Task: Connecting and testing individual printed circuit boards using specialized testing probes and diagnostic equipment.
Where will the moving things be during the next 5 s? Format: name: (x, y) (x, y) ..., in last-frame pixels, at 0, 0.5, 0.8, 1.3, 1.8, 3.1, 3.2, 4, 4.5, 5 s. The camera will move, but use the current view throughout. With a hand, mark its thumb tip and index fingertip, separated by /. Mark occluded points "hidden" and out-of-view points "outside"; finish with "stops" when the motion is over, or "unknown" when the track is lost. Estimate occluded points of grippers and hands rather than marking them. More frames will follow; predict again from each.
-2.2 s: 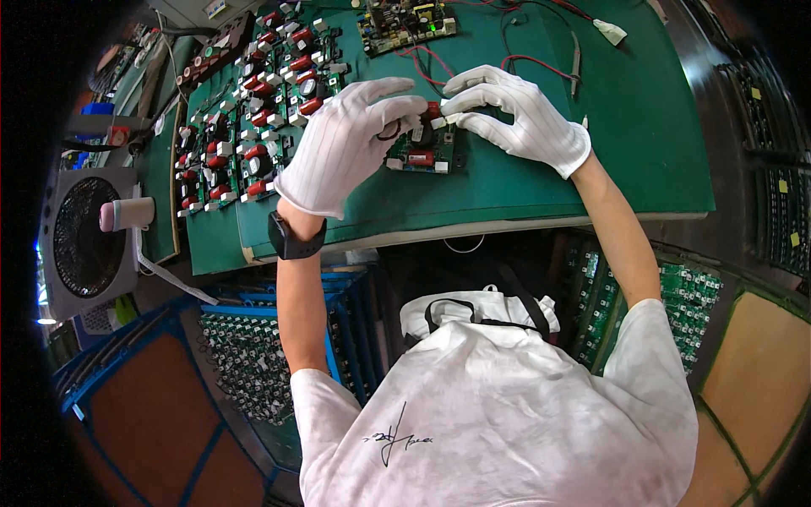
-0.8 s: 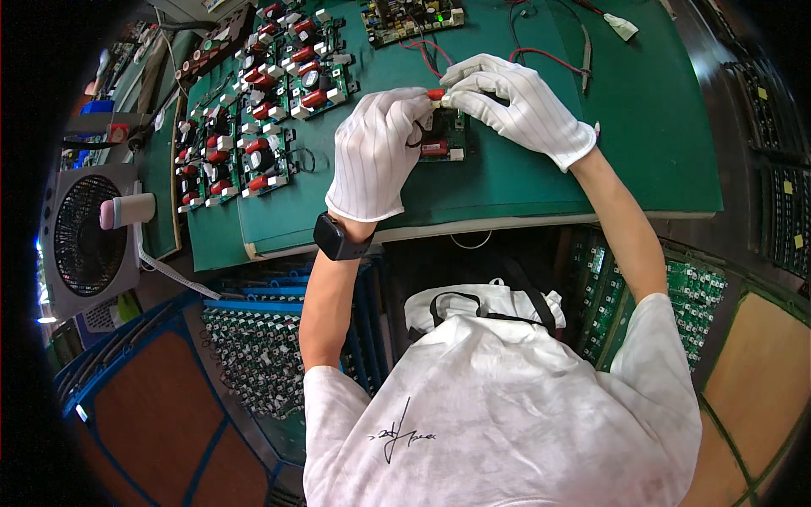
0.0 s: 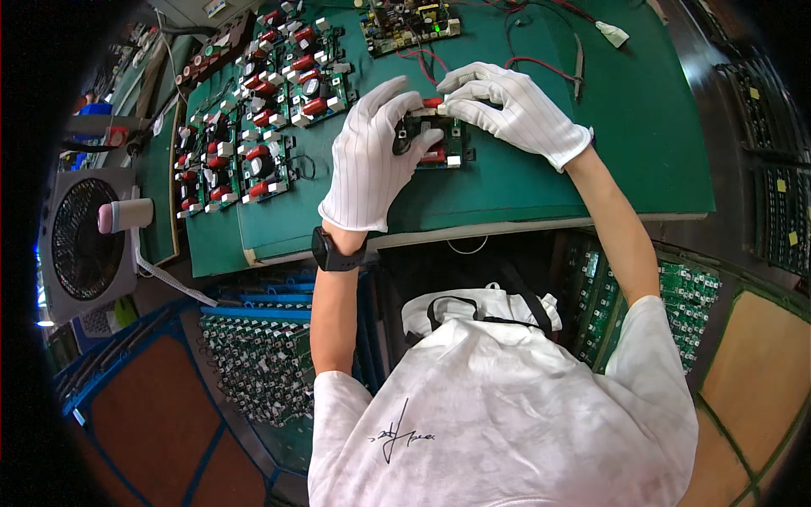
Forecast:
gray oscilloscope probe: (579, 68) (579, 68) (579, 68) (579, 68) (579, 68) (540, 94) (540, 95) (545, 95) (523, 108) (512, 115)
red test lead with small white plug: (511, 62) (511, 62) (511, 62) (511, 62) (511, 62) (441, 47) (443, 47) (441, 51) (437, 56) (437, 56)
left hand: (430, 126)/(421, 95) (401, 124)/(415, 98) (400, 120)/(418, 99) (437, 250)/(448, 188) (568, 182)/(573, 145) (393, 111)/(365, 77) (396, 109)/(374, 81) (373, 137)/(375, 112) (386, 141)/(386, 130) (383, 146)/(382, 137)
right hand: (453, 112)/(446, 105) (447, 116)/(443, 106) (447, 117)/(443, 109) (485, 336)/(435, 310) (601, 83)/(605, 55) (544, 80)/(534, 75) (544, 82)/(535, 77) (557, 87)/(543, 82) (528, 99)/(516, 92) (523, 110)/(506, 105)

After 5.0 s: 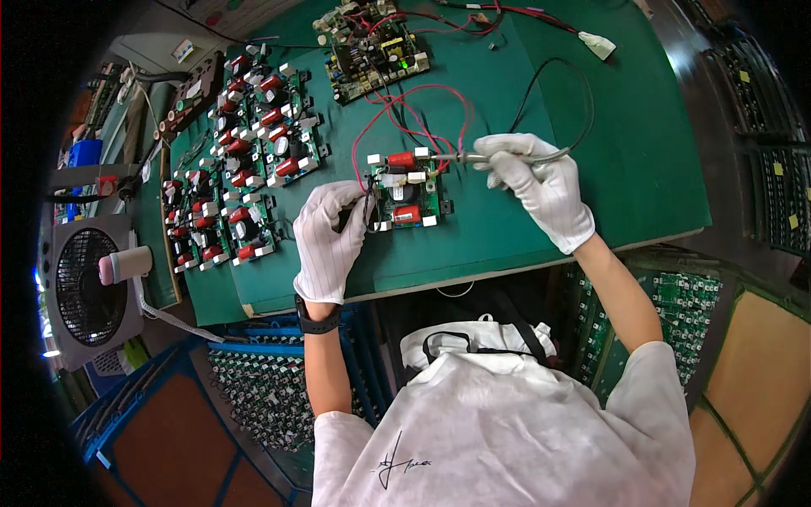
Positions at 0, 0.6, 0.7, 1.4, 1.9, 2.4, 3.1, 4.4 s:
gray oscilloscope probe: (488, 157) (474, 172) (499, 174) (497, 166) (495, 165) (483, 189) (499, 119) (408, 124)
red test lead with small white plug: (408, 91) (402, 100) (421, 103) (407, 103) (409, 106) (420, 118) (404, 116) hidden
left hand: (360, 197)/(358, 188) (372, 204)/(366, 202) (396, 204)/(394, 193) (390, 202)/(385, 189) (364, 186)/(358, 180) (371, 201)/(370, 195) (370, 187)/(366, 179) (389, 193)/(383, 184)
right hand: (497, 153)/(480, 146) (477, 171)/(467, 163) (499, 173)/(490, 168) (491, 168)/(481, 163) (484, 167)/(473, 159) (473, 188)/(469, 187) (492, 117)/(478, 112) (394, 154)/(402, 141)

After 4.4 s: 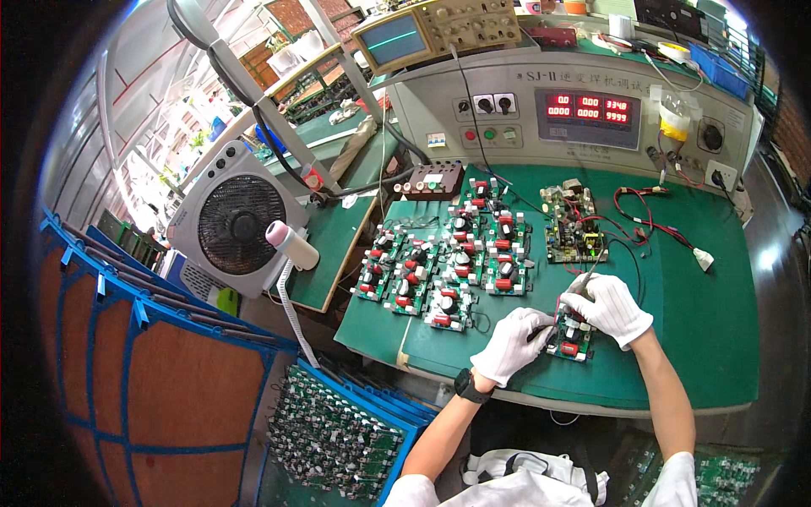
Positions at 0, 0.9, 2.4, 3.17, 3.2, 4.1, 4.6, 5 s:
gray oscilloscope probe: (577, 292) (568, 273) (583, 319) (583, 326) (583, 326) (589, 308) (613, 314) (609, 319)
right hand: (567, 306)/(572, 301) (561, 297)/(568, 286) (565, 332)/(574, 323) (568, 341)/(574, 344) (569, 342)/(574, 345) (569, 319)/(576, 317) (608, 306)/(603, 308) (597, 318)/(593, 318)

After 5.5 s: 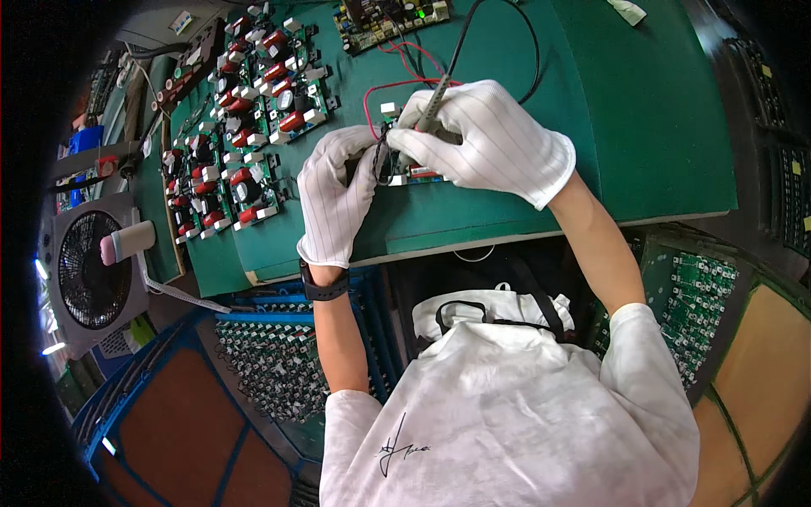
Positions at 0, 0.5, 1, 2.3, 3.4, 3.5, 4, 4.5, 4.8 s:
green circuit board with red capacitors: (416, 150) (416, 150) (416, 150) (416, 150) (416, 150) (416, 150) (416, 150) (433, 161) (435, 158)
gray oscilloscope probe: (432, 108) (447, 145) (442, 134) (440, 140) (509, 107) (574, 83) (620, 76) stops
red test lead with small white plug: (387, 85) (415, 105) (414, 95) (416, 98) (391, 90) (479, 54) (546, 70) stops
white power connector with red wires: (440, 134) (440, 134) (440, 134) (440, 134) (440, 134) (440, 134) (440, 134) (452, 120) (454, 110)
left hand: (374, 151)/(372, 139) (400, 166)/(394, 155) (397, 160)/(391, 148) (399, 161)/(394, 150) (358, 137)/(354, 128) (458, 117)/(459, 102) (389, 158)/(385, 144) (415, 169)/(398, 122) (424, 166)/(419, 117)
right hand: (401, 153)/(407, 135) (424, 170)/(435, 166) (427, 162)/(428, 154) (424, 165)/(428, 155) (520, 69)/(490, 96) (590, 36)/(555, 71) (552, 111)/(555, 84) (453, 131)/(463, 111) (454, 129)/(460, 106)

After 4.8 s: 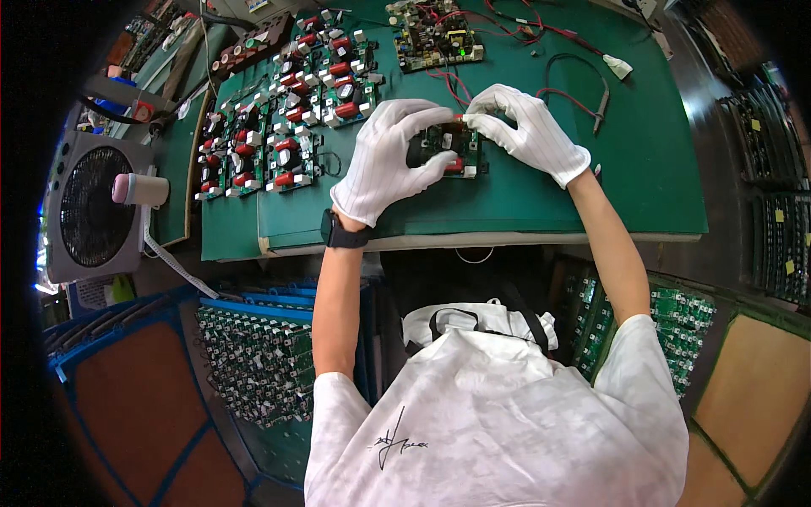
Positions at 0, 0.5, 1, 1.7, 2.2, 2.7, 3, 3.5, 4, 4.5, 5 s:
green circuit board with red capacitors: (452, 147) (455, 142) (451, 142) (327, 223) (215, 226) stops
green circuit board with red capacitors: hidden hidden hidden hidden hidden hidden hidden (600, 458) (614, 432) (624, 352) (379, 187)
white power connector with red wires: (470, 119) (470, 120) (448, 156) stops
left hand: (442, 153)/(447, 111) (449, 123)/(448, 112) (442, 133)/(413, 106) (321, 224)/(302, 215) (212, 218)/(205, 221) (199, 239)/(174, 235) (349, 204)/(334, 167) (588, 329)/(624, 300) (572, 369)/(599, 311) (633, 296)/(636, 316) (339, 193)/(331, 160)
right hand: (470, 127)/(476, 114) (463, 128)/(467, 113) (525, 140)/(525, 100) (532, 141)/(535, 102) (531, 141)/(529, 108) (526, 146)/(526, 117) (533, 180)/(557, 158) (589, 456)/(592, 462) (601, 436)/(610, 438) (619, 372)/(626, 367) (523, 195)/(520, 159)

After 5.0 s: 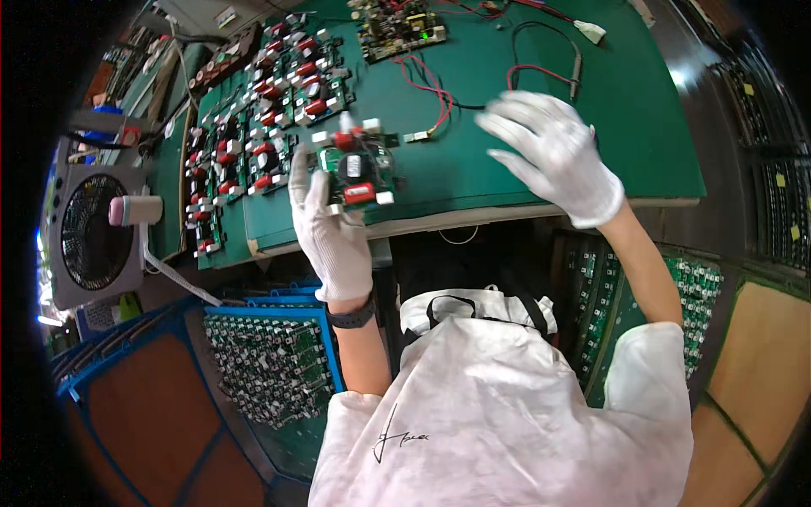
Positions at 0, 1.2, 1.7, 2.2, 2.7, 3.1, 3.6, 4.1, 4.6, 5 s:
green circuit board with red capacitors: (354, 165) (408, 141) (409, 143) (412, 151) (412, 152) (412, 154) (429, 132) stops
gray oscilloscope probe: (575, 75) (575, 75) (575, 75) (575, 75) (575, 75) (575, 75) (575, 75) (575, 75) (597, 68) (555, 91)
red test lead with small white plug: (512, 72) (512, 72) (512, 72) (512, 72) (512, 72) (512, 72) (512, 72) (512, 72) (492, 20) (453, 46)
white power connector with red wires: (418, 136) (433, 71) (427, 80) (424, 91) (423, 92) (420, 99) (417, 71) (448, 82) stops
left hand: (316, 174)/(308, 146) (421, 105)/(395, 113) (395, 104)/(387, 95) (405, 112)/(403, 89) (400, 123)/(408, 98) (401, 116)/(405, 96) (412, 96)/(415, 97) (543, 193)/(533, 145) (513, 139)/(524, 118) (388, 94)/(373, 77)
right hand: (497, 157)/(487, 120) (445, 71)/(436, 63) (439, 81)/(427, 74) (431, 93)/(417, 86) (429, 93)/(418, 87) (428, 98)/(414, 95) (425, 56)/(395, 35) (567, 55)/(603, 82) (605, 37)/(597, 48) (560, 77)/(554, 81)

